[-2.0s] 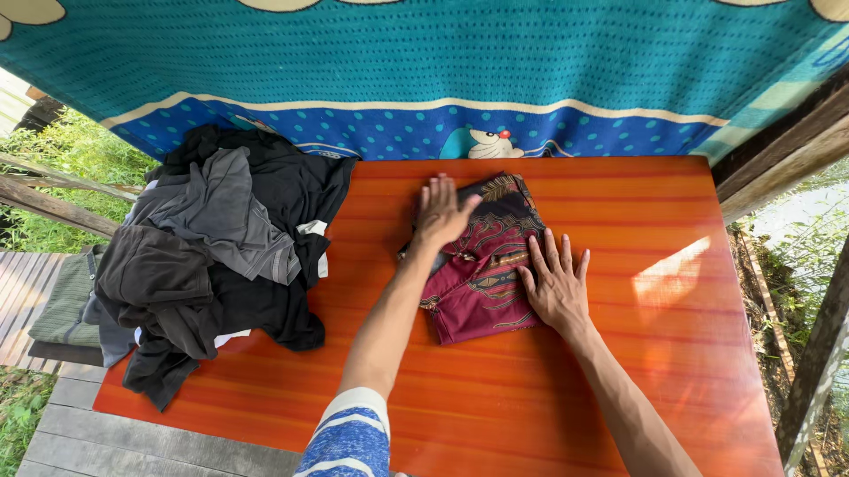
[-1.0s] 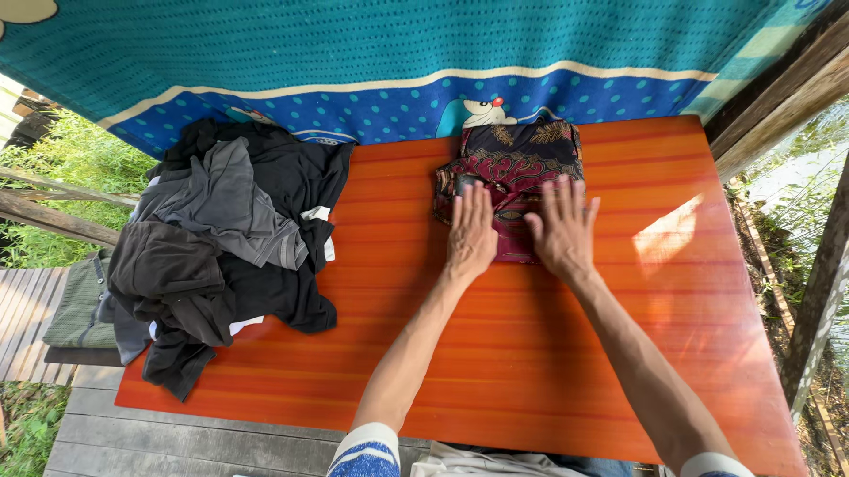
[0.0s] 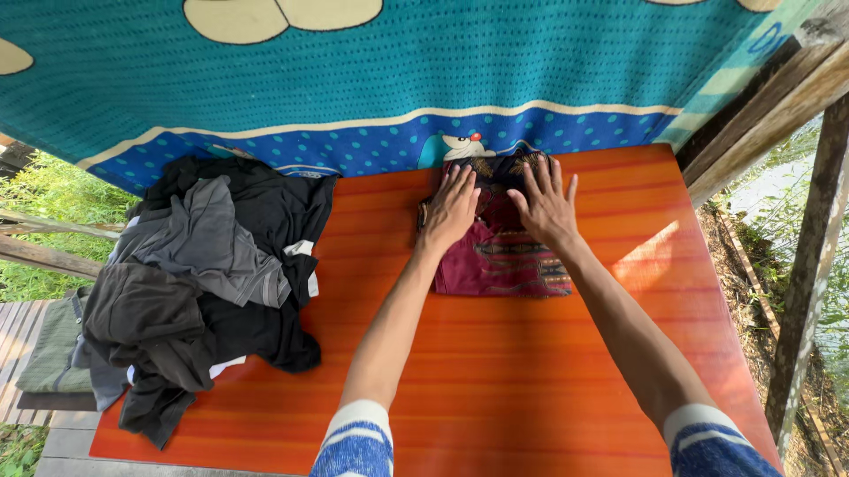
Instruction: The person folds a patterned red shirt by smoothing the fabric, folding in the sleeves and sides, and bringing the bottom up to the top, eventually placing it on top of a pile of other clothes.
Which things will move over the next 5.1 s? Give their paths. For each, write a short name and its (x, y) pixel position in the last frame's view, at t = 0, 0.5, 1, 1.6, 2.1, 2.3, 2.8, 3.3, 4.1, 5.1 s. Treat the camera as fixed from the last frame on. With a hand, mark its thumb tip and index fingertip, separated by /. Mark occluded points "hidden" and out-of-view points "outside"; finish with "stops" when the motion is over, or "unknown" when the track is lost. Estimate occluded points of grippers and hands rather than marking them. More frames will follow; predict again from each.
red and black patterned shirt: (499, 225) (499, 225) (503, 228) (498, 242) (505, 267) (501, 274) (498, 269) (500, 262) (512, 265) (511, 261)
left hand: (480, 192)/(473, 169) (489, 191)/(484, 169) (470, 177)/(468, 159) (455, 186)/(440, 168) (442, 230)/(428, 205) (438, 236)/(428, 223) (440, 228)/(433, 212) (441, 220)/(431, 210) (440, 220)/(444, 211) (456, 237)/(454, 224)
right hand: (512, 195)/(529, 163) (501, 190)/(513, 159) (527, 169)/(529, 150) (559, 210)/(569, 204) (554, 220)/(565, 189) (542, 213)/(545, 190) (556, 233)/(556, 207) (561, 226)/(562, 202) (545, 217)/(539, 198) (547, 225)/(548, 210)

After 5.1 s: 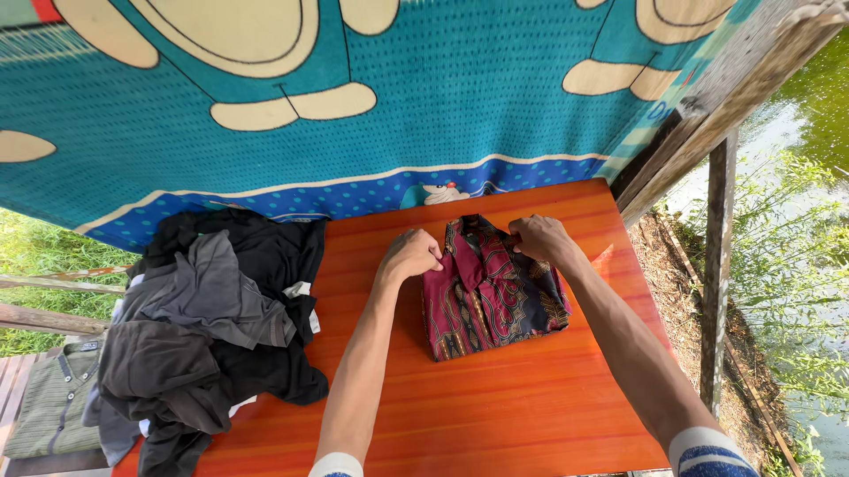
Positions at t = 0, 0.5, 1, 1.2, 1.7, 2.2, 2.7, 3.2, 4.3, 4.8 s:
red and black patterned shirt: (491, 289) (470, 257) (433, 271) (426, 282) (417, 302) (299, 303) (155, 334) (80, 340) outside outside
left hand: (439, 269)/(436, 257) (426, 256)/(421, 249) (374, 265)/(367, 251) (360, 273)/(353, 255) (332, 286)/(330, 274) (228, 292)/(232, 282) (99, 314)/(104, 294) (16, 325)/(16, 305) outside outside
right hand: (516, 249)/(515, 236) (507, 250)/(510, 236) (508, 258)/(516, 246) (511, 266)/(516, 249) (515, 271)/(512, 256) (409, 250)/(411, 240) (293, 262)/(297, 250) (231, 261)/(235, 248) (13, 349)/(15, 337) outside

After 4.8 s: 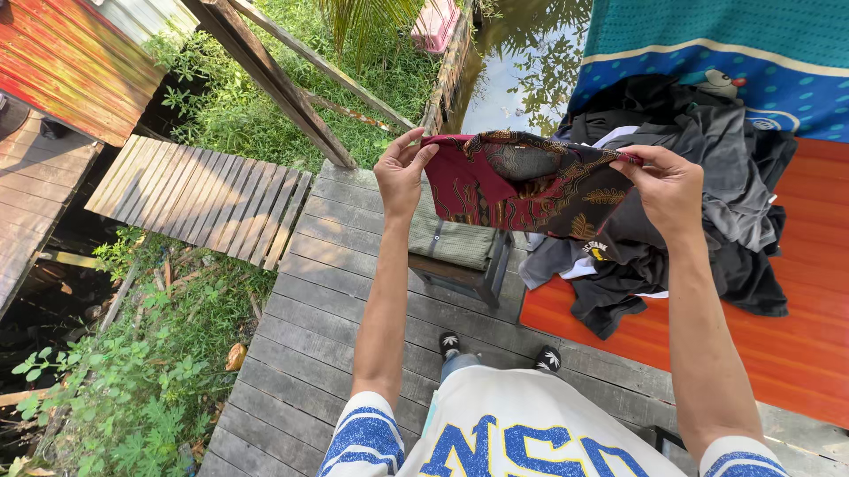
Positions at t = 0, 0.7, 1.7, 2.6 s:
red and black patterned shirt: (523, 184) (419, 197) (446, 222) (426, 200)
left hand: (433, 148)/(423, 130) (369, 162)/(366, 152) (410, 274)/(418, 259) (492, 192)/(516, 176)
right hand: (619, 164)/(623, 151) (511, 195)/(514, 186) (462, 290)/(470, 270) (523, 192)/(526, 173)

